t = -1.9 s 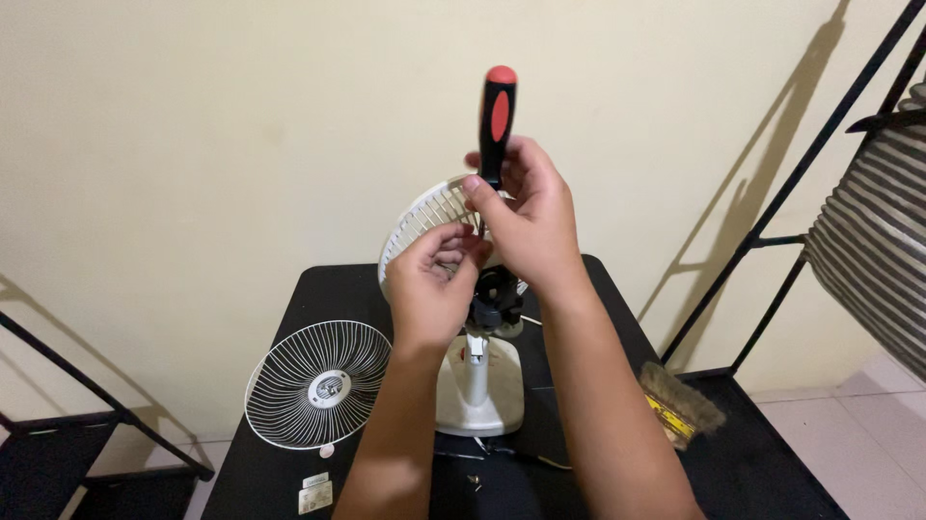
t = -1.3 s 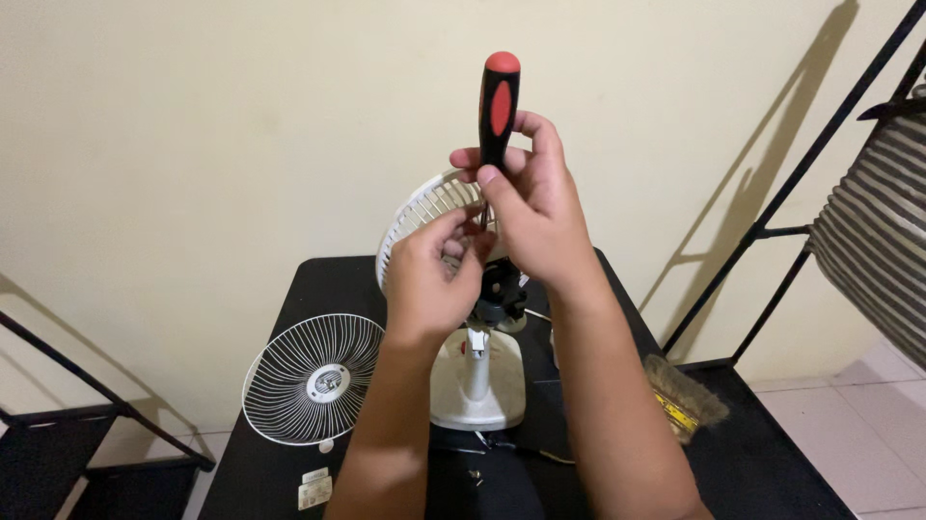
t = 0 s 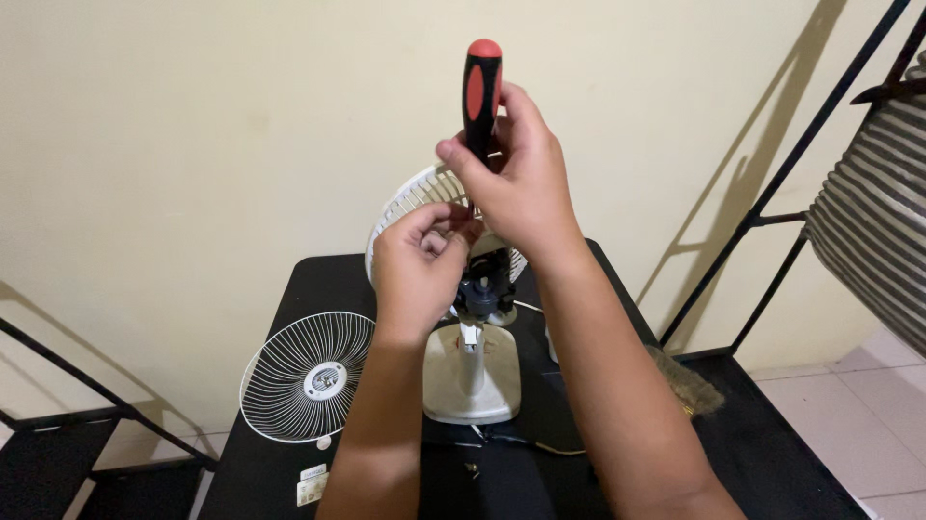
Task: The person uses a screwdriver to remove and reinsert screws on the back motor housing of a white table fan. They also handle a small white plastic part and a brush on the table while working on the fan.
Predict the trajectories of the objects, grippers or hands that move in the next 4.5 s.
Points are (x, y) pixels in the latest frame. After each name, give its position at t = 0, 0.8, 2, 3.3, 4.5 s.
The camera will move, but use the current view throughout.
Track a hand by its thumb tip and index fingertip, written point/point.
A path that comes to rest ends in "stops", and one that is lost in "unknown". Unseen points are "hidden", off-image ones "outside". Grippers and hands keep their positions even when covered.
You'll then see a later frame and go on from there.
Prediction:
left hand: (470, 225)/(470, 209) (465, 239)/(475, 226) (480, 232)/(467, 228) (473, 232)/(467, 225) (464, 235)/(457, 227)
right hand: (450, 148)/(473, 101) (456, 143)/(466, 100) (444, 152)/(472, 112) (438, 147)/(459, 120) (434, 145)/(459, 102)

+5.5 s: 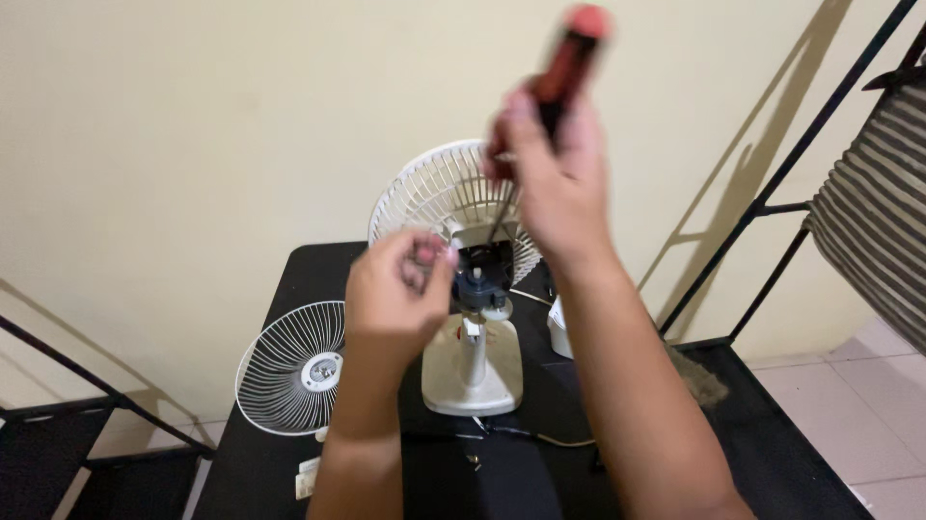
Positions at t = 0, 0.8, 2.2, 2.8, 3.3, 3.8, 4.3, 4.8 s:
red and black screwdriver: (541, 116) (534, 271) (529, 275) (528, 278) (524, 279) (526, 280) (526, 279) (515, 277)
left hand: (452, 258)/(440, 249) (488, 284)/(462, 262) (478, 290)/(462, 263) (436, 255)/(459, 260) (452, 262)/(453, 258) (441, 260)/(466, 264) (445, 269)/(469, 271) (451, 257)/(463, 267)
right hand: (521, 106)/(521, 100) (511, 284)/(513, 277) (503, 294)/(509, 268) (503, 298)/(506, 272) (498, 301)/(505, 277) (498, 299)/(503, 274) (497, 302)/(502, 278) (489, 299)/(492, 271)

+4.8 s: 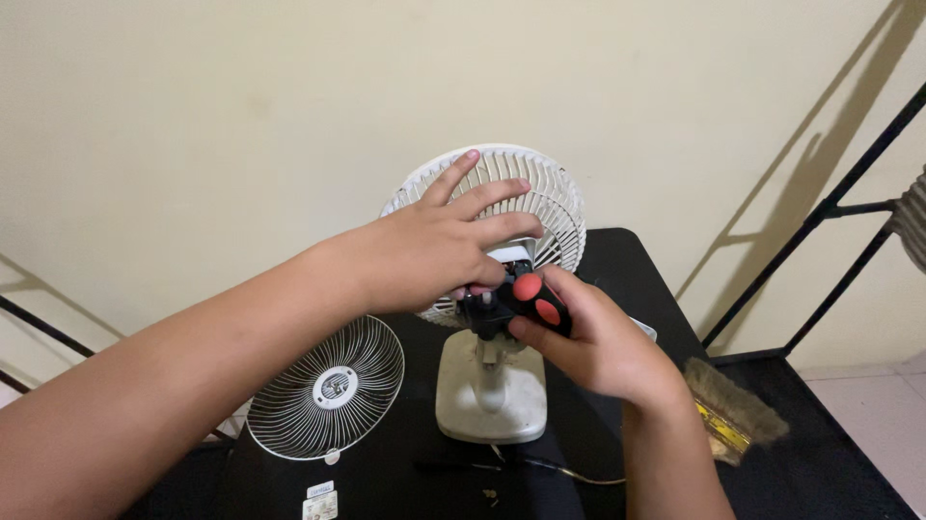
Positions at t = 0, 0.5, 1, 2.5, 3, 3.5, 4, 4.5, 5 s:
red and black screwdriver: (544, 306) (569, 288) (628, 115) (490, 117) (489, 122) (486, 127) (487, 135) (483, 138) (491, 138)
left hand: (466, 283)/(481, 295) (475, 280)/(495, 259) (548, 341)/(462, 307) (517, 328)/(476, 291) (518, 331)/(473, 281) (516, 331)/(472, 284) stops
right hand: (512, 332)/(516, 298) (556, 327)/(556, 277) (711, 53)/(677, 8) (479, 74)/(474, 22) (489, 10)/outside (479, 38)/(470, 24) (445, 52)/(461, 22) (487, 52)/(476, 6) (486, 21)/(466, 3)

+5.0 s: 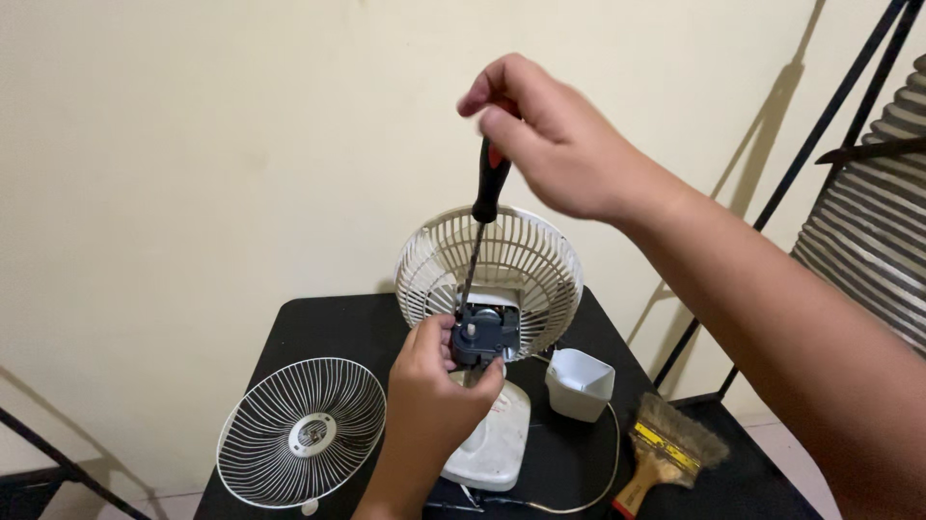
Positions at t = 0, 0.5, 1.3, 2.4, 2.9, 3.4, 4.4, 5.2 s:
left hand: (494, 360)/(455, 320) (496, 360)/(457, 319) (496, 359)/(455, 318) (495, 362)/(456, 320) (498, 362)/(456, 320) (472, 300)/(436, 246) (471, 198)/(485, 182) (494, 207)/(500, 188)
right hand: (486, 120)/(471, 108) (490, 131)/(486, 102) (479, 122)/(460, 99) (487, 140)/(474, 117) (503, 127)/(469, 103) (500, 149)/(468, 111) (467, 151)/(462, 87) (477, 158)/(480, 89)

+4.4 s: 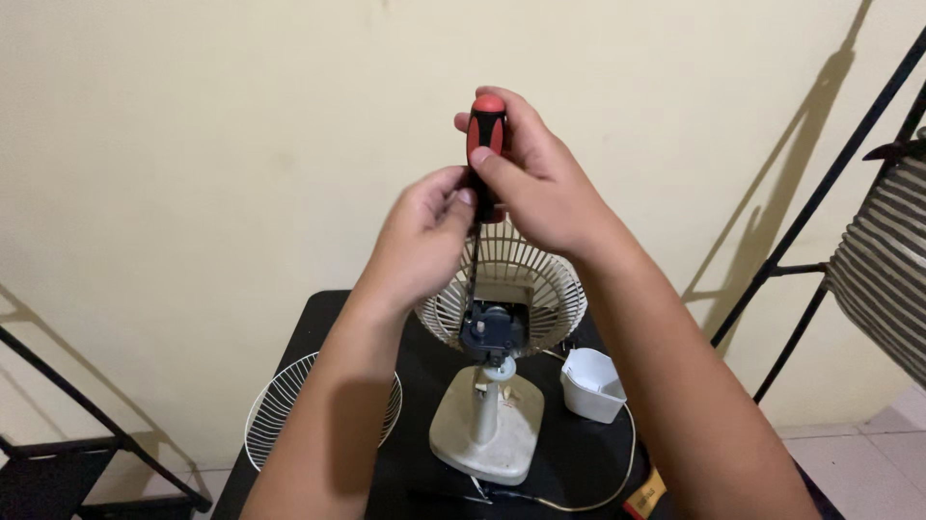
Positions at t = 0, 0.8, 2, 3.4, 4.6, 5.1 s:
red and black screwdriver: (482, 195) (485, 193) (503, 200) (474, 199) (473, 193) (497, 191)
left hand: (481, 195)/(495, 179) (503, 203)/(510, 186) (487, 260)/(486, 251) (495, 254)/(489, 239) (489, 252)/(486, 235) (488, 256)/(490, 228)
right hand: (474, 150)/(473, 89) (486, 157)/(491, 90) (468, 178)/(505, 115) (462, 181)/(488, 123) (457, 189)/(489, 125) (458, 186)/(489, 138)

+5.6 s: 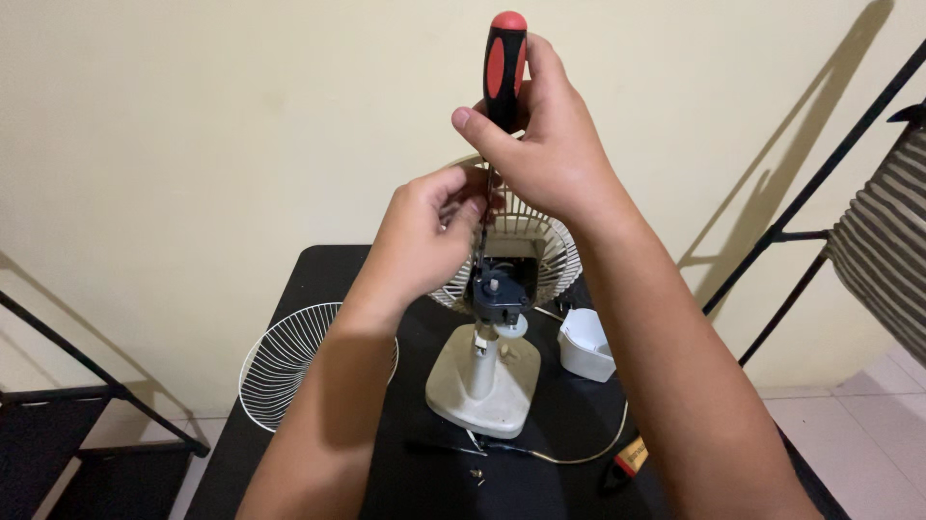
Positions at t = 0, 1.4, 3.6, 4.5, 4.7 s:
red and black screwdriver: (498, 133) (490, 130) (513, 144) (491, 137) (487, 138)
left hand: (482, 206)/(495, 184) (501, 214)/(487, 204) (525, 312)/(474, 281) (519, 316)/(469, 284) (519, 318)/(469, 287)
right hand: (463, 119)/(504, 54) (464, 123)/(507, 52) (520, 60)/(527, 78) (488, 60)/(499, 45) (486, 64)/(498, 54)

